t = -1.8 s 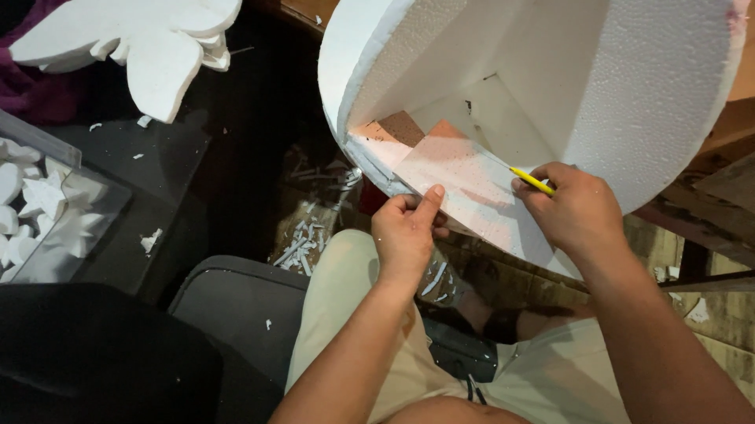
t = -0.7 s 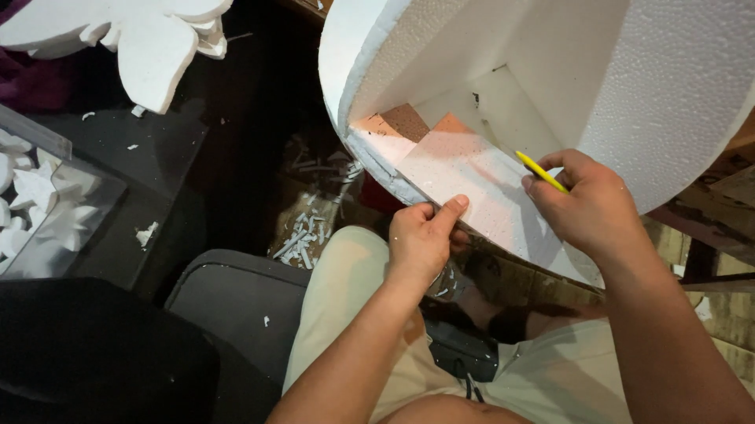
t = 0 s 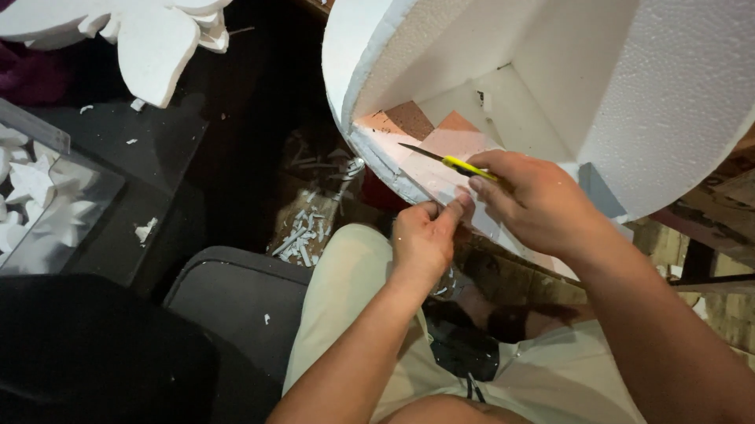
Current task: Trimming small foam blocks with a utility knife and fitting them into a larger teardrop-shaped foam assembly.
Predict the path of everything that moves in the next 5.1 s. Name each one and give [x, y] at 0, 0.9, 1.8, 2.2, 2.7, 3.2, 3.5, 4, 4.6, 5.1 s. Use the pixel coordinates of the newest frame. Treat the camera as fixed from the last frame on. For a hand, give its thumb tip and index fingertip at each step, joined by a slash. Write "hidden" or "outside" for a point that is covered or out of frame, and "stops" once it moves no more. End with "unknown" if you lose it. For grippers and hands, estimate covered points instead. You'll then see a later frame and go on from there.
yellow utility knife: [462, 166] [450, 168] [470, 144] [460, 169] [433, 167] [424, 169] [423, 166] [427, 167] [439, 170] [456, 167]
long curved foam strip: [486, 216] [483, 219] [483, 206] [483, 214] [481, 219] [490, 228] [495, 230] [500, 228] [505, 225] [510, 221]
right hand: [478, 181]/[467, 165] [465, 183]/[459, 164] [486, 164]/[473, 137] [483, 179]/[459, 152] [465, 171]/[434, 159] [465, 167]/[431, 166] [459, 164]/[434, 164] [460, 167]/[442, 166] [475, 168]/[455, 170] [493, 162]/[472, 166]

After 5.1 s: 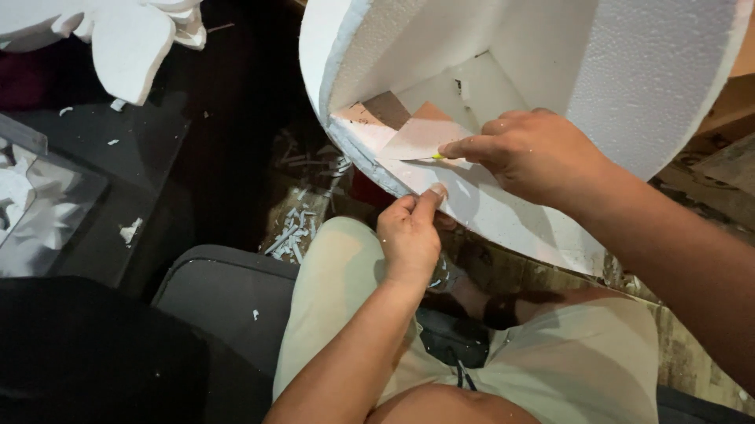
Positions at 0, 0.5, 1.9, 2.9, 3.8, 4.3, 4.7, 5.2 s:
yellow utility knife: [439, 155] [470, 148] [590, 129] [541, 137] [499, 102] [513, 155] [523, 164] [522, 164]
long curved foam strip: [493, 207] [502, 200] [494, 251] [477, 284] [465, 254] [473, 187] [481, 185] [483, 184]
triangular foam offcut: hidden hidden hidden [538, 202] [497, 110] [538, 110] stops
left hand: [441, 192]/[443, 216] [440, 191]/[442, 214] [465, 215]/[451, 202] [462, 188]/[473, 173] [374, 185]/[366, 189] [392, 168]/[380, 178] [400, 170]/[384, 181] [399, 169]/[380, 179]
right hand: [474, 149]/[454, 154] [520, 139]/[491, 149] [563, 178]/[559, 152] [542, 195]/[532, 202] [496, 140]/[507, 126] [489, 235]/[511, 175] [499, 230]/[521, 181] [496, 231]/[520, 181]

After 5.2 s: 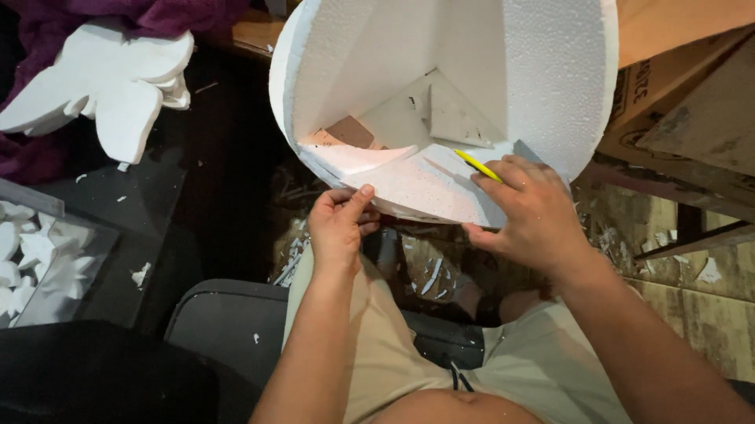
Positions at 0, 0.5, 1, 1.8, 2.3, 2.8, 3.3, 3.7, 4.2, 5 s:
yellow utility knife: [475, 165] [472, 167] [474, 166] [479, 169] [513, 165] [609, 220] [635, 217] [601, 134] [455, 124] [432, 113]
long curved foam strip: [446, 188] [443, 188] [439, 189] [440, 188] [459, 189] [477, 199] [479, 198] [452, 153] [411, 131] [399, 121]
left hand: [369, 186]/[354, 197] [371, 186]/[355, 194] [346, 188]/[339, 183] [361, 201]/[368, 156] [372, 205]/[385, 172] [374, 207]/[381, 179] [412, 236]/[412, 139] [410, 207]/[417, 92] [419, 185]/[385, 95] [410, 162]/[384, 69]
right hand: [464, 229]/[478, 181] [463, 228]/[474, 183] [463, 230]/[476, 183] [466, 231]/[479, 186] [495, 234]/[507, 191] [563, 248]/[585, 227] [578, 241]/[602, 230] [548, 178]/[560, 158] [463, 152]/[458, 123] [439, 141]/[438, 124]

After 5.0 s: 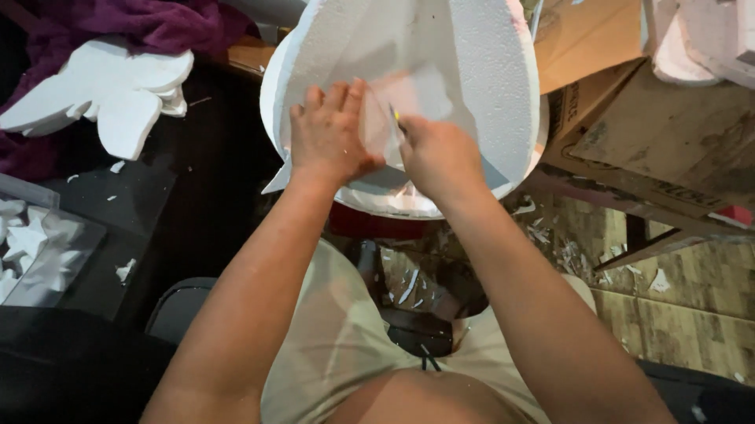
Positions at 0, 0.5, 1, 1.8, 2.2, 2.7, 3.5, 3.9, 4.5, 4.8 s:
yellow utility knife: [398, 120] [474, 163] [408, 116] [489, 193] [459, 180] [452, 200] [459, 201] [461, 199] [458, 198] [466, 198]
long curved foam strip: [370, 127] [339, 120] [292, 182] [437, 203] [401, 188] [396, 181] [400, 178] stops
rectangular foam offcut: [422, 94] [422, 94] [377, 126] [384, 125] stops
left hand: [381, 163]/[358, 83] [369, 141]/[311, 90] [321, 190]/[289, 150] [424, 238]/[425, 167] [340, 203]/[342, 183] [331, 194]/[335, 173] [332, 190]/[328, 159] [328, 193]/[347, 158] stops
right hand: [403, 143]/[403, 130] [477, 181]/[471, 168] [418, 132]/[410, 127] [477, 203]/[479, 206] [448, 192]/[466, 181] [444, 213]/[453, 177] [443, 212]/[459, 186] [441, 211]/[459, 188] [446, 206]/[464, 188] [443, 208]/[467, 185]

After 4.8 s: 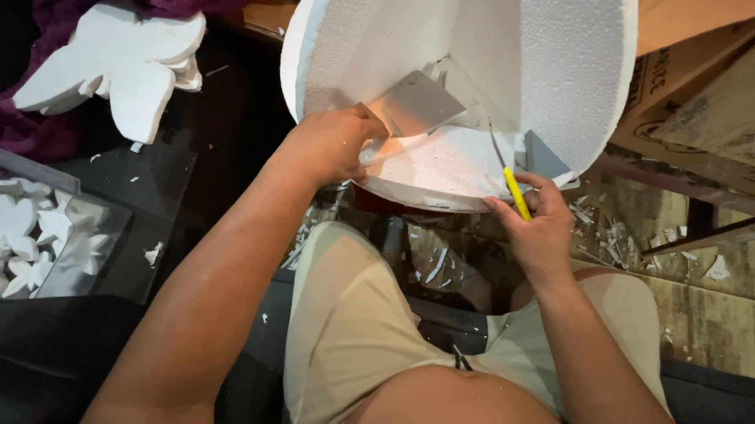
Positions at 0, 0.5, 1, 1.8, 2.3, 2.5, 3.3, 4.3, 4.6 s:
left hand: [360, 182]/[383, 141] [357, 175]/[380, 139] [361, 175]/[375, 141] [362, 175]/[374, 138] [391, 188]/[392, 173] [391, 172]/[393, 164] [360, 175]/[356, 168] stops
right hand: [486, 202]/[517, 175] [482, 206]/[516, 182] [490, 201]/[518, 180] [489, 202]/[513, 177] [499, 199]/[518, 177] [503, 196]/[522, 174] [504, 196]/[521, 180] [494, 206]/[513, 187] [496, 205]/[517, 184]

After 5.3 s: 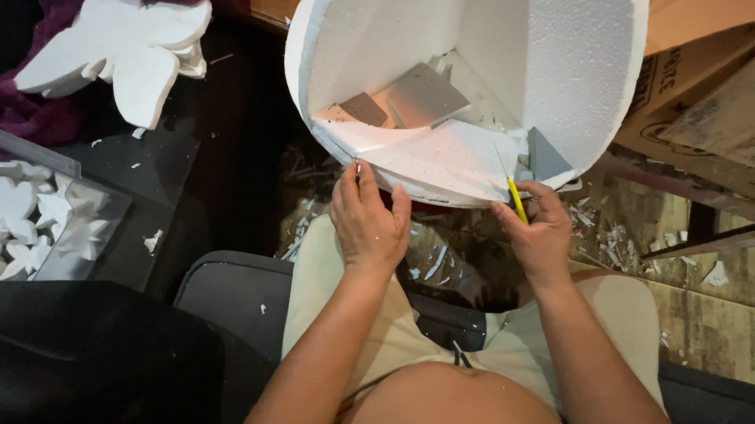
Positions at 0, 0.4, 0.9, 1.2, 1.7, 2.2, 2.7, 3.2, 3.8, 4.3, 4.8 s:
yellow utility knife: [516, 198] [513, 202] [523, 153] [524, 119] [502, 72] [518, 84] [465, 133] [518, 114] [496, 152] [508, 154] [508, 148]
long curved foam strip: [441, 160] [444, 162] [454, 161] [457, 160] [458, 162] [459, 191] [460, 194] [460, 184] [459, 179] stops
left hand: [397, 188]/[362, 164] [400, 182]/[402, 170] [437, 198]/[425, 174] [427, 196]/[424, 176] [413, 195]/[416, 178] [403, 199]/[410, 188] [398, 202]/[409, 191] [405, 202]/[413, 186] [405, 200]/[413, 183] stops
right hand: [496, 206]/[518, 183] [493, 208]/[513, 187] [509, 166]/[521, 154] [514, 141]/[520, 145] [498, 91]/[489, 86] [505, 115]/[499, 114] [464, 152]/[475, 147] [522, 135]/[504, 127] [522, 161]/[527, 147] [542, 168]/[548, 176] [543, 167]/[548, 167]

